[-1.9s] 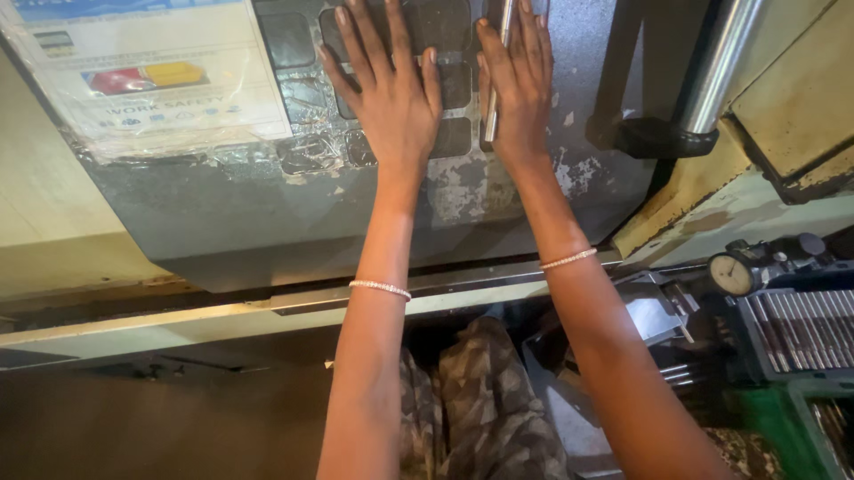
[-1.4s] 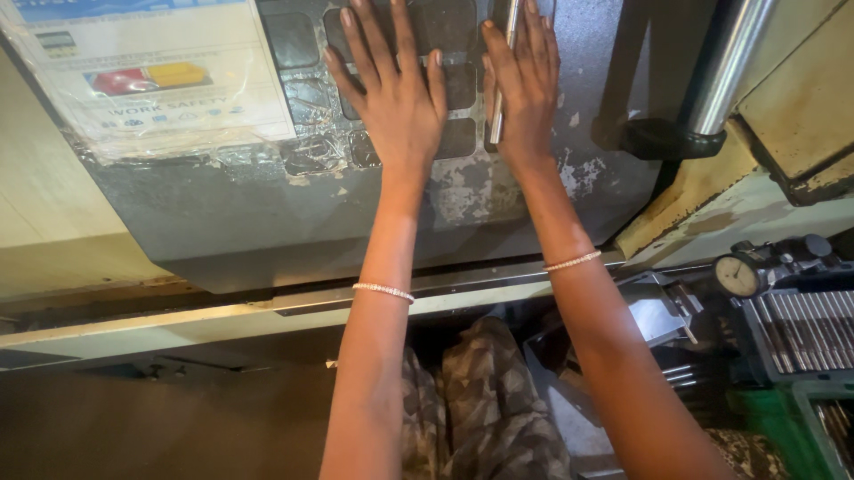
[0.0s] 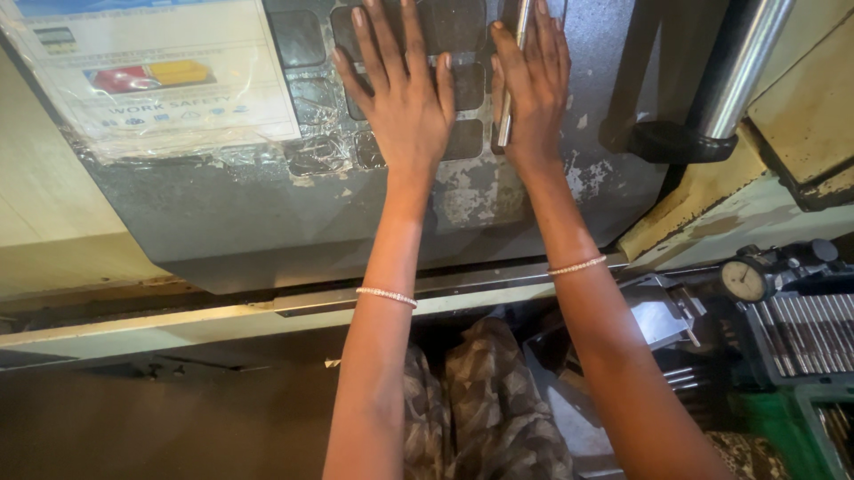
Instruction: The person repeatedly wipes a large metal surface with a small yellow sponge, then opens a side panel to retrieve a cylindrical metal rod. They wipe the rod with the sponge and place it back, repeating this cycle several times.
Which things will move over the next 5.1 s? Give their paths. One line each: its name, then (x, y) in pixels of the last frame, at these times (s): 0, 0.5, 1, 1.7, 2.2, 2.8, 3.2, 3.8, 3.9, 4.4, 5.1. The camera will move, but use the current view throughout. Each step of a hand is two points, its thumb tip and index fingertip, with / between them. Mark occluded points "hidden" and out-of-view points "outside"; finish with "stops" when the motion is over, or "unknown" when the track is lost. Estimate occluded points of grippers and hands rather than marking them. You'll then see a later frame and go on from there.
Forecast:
left hand: (442, 53)/(405, 2) (447, 55)/(410, 3) (460, 62)/(427, 8) (463, 66)/(431, 15) (462, 72)/(450, 17) stops

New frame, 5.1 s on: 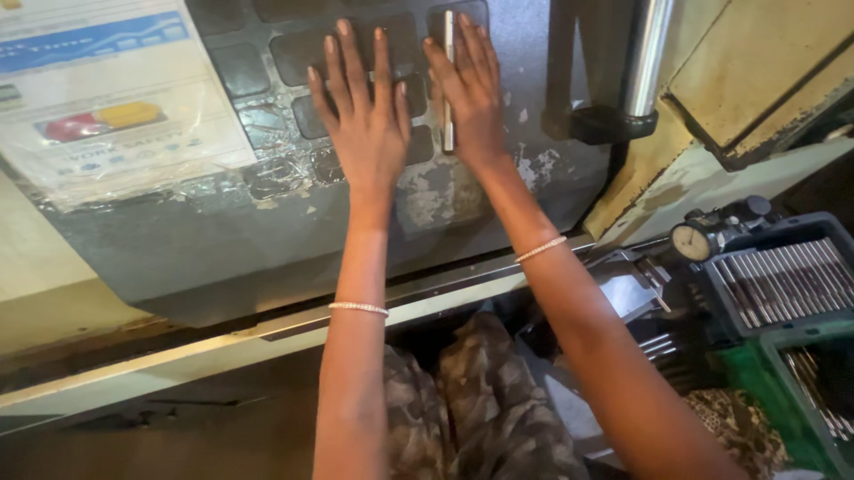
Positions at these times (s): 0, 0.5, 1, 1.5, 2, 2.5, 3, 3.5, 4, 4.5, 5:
gray sliding machine door: (343, 161) (343, 161) (343, 161) (343, 161) (343, 161) (343, 161) (403, 157) (324, 166) (108, 202) outside outside
cylindrical steel rod: (450, 81) (451, 82) (453, 82) (452, 81) (459, 82) (642, 184) (706, 184) (663, 189) (558, 186) (448, 149) (336, 139)
left hand: (399, 80)/(378, 30) (401, 81)/(382, 31) (403, 82)/(382, 32) (403, 82)/(382, 33) (401, 80)/(382, 33) (601, 68)/(564, 18) (673, 63)/(652, 63) (586, 74)/(569, 80) (348, 78)/(347, 119) (192, 94)/(180, 106) (202, 93)/(182, 102)
right hand: (432, 72)/(428, 38) (434, 73)/(430, 41) (433, 74)/(432, 41) (437, 72)/(435, 39) (435, 75)/(436, 40) (637, 163)/(660, 138) (720, 157)/(709, 160) (668, 154)/(646, 174) (570, 157)/(534, 174) (453, 120)/(425, 145) (330, 97)/(320, 107)

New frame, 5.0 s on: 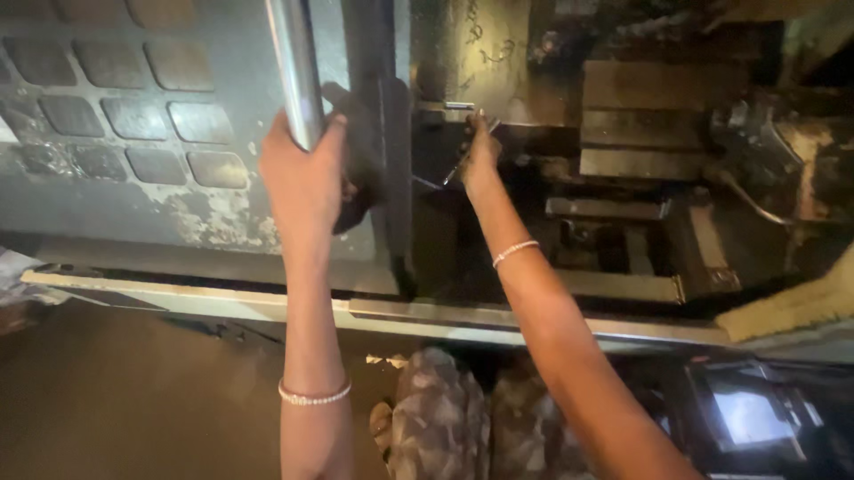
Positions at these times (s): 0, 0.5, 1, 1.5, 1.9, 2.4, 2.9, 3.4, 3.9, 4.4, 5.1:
cylindrical steel rod: (470, 153) (490, 127) (466, 110) (456, 108) (452, 103) (455, 102) (450, 111) (459, 104) stops
cylindrical steel rod: (456, 105) (474, 107) (457, 138) (491, 122) (495, 125) (495, 122) (488, 134) (488, 93) hidden hidden (563, 101)
left hand: (338, 116)/(324, 118) (352, 122)/(339, 138) (356, 121)/(342, 132) (360, 118)/(347, 126) (352, 119)/(336, 129) (355, 114)/(337, 130) (354, 117)/(335, 127) (353, 113)/(334, 132) (349, 114)/(330, 145) (347, 109)/(329, 141) (360, 148)/(358, 146)
right hand: (477, 109)/(466, 116) (536, 86)/(514, 83) (484, 86)/(466, 101) (480, 108)/(488, 110) (478, 100)/(485, 100) (477, 100)/(484, 98) (475, 112)/(483, 113) (473, 89)/(483, 87) unknown

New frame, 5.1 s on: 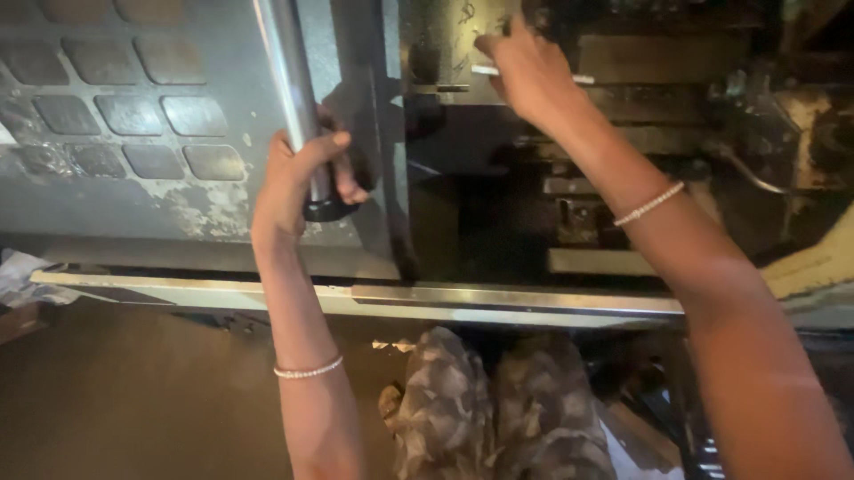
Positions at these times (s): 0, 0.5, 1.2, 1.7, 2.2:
gray sliding machine door: (153, 161) (170, 153) (334, 177) (453, 176) (476, 184)
cylindrical steel rod: (532, 75) (558, 176) (716, 279) outside outside
left hand: (341, 132)/(340, 131) (357, 133)/(344, 145) (626, 159)/(609, 158) outside outside
right hand: (502, 75)/(486, 45) (547, 179)/(550, 156) (689, 253)/(705, 247) outside outside

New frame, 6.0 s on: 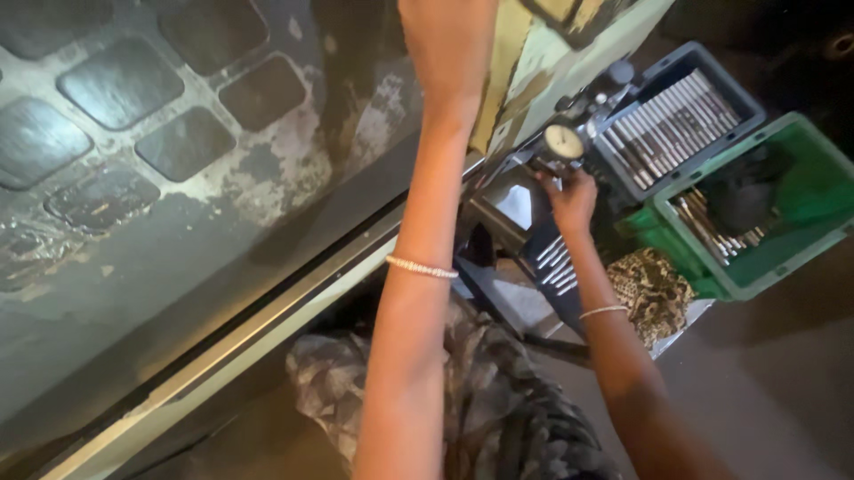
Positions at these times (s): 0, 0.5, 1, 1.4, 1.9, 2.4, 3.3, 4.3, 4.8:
cylindrical steel rod: (560, 171) (573, 195) (470, 257) (478, 260) (481, 236) (455, 279) (457, 285) (465, 295) (440, 320)
small notched metal gauge: hidden (565, 188) (470, 238) (429, 272) (444, 251) (449, 276) (440, 280) (442, 286) (389, 272)
right hand: (543, 175)/(558, 169) (559, 200)/(567, 201) (485, 265)/(485, 228) (473, 270)/(471, 247) (480, 249)/(475, 252) (465, 283)/(474, 278) (465, 294)/(453, 282) (453, 316)/(451, 314) (429, 334)/(426, 310)

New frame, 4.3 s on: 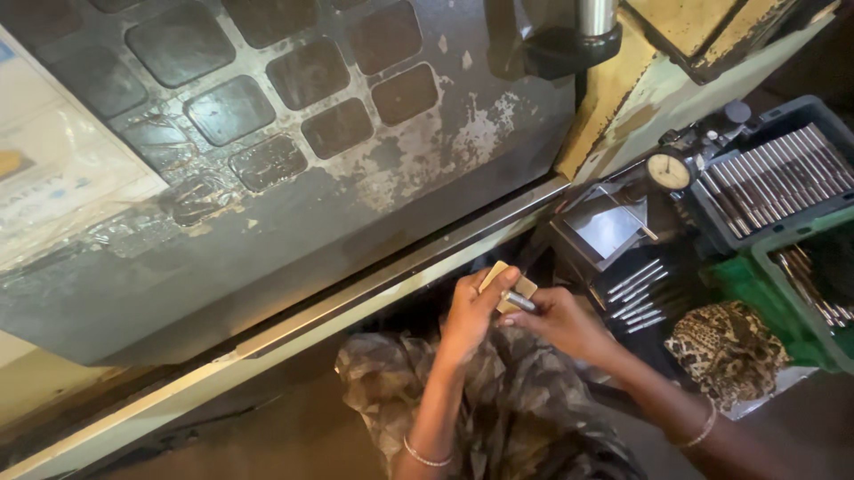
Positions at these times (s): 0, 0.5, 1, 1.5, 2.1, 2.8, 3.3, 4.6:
cylindrical steel rod: (523, 303) (498, 321) (516, 278) (534, 253) (514, 260) (506, 268) (509, 278) (508, 276)
small notched metal gauge: (508, 288) (452, 268) (450, 254) (517, 287) (499, 264) (501, 271) (504, 275) (486, 290)
left hand: (510, 274)/(516, 291) (433, 257)/(450, 270) (450, 255)/(454, 242) (478, 265)/(489, 281) (479, 252)/(494, 268) (480, 260)/(498, 269) (486, 258)/(497, 274) (454, 260)/(481, 268)
right hand: (509, 320)/(506, 318) (486, 333)/(485, 309) (504, 287)/(498, 277) (519, 264)/(513, 271) (537, 271)/(528, 259) (532, 282)/(521, 274) (527, 295)/(520, 293) (501, 288)/(509, 283)

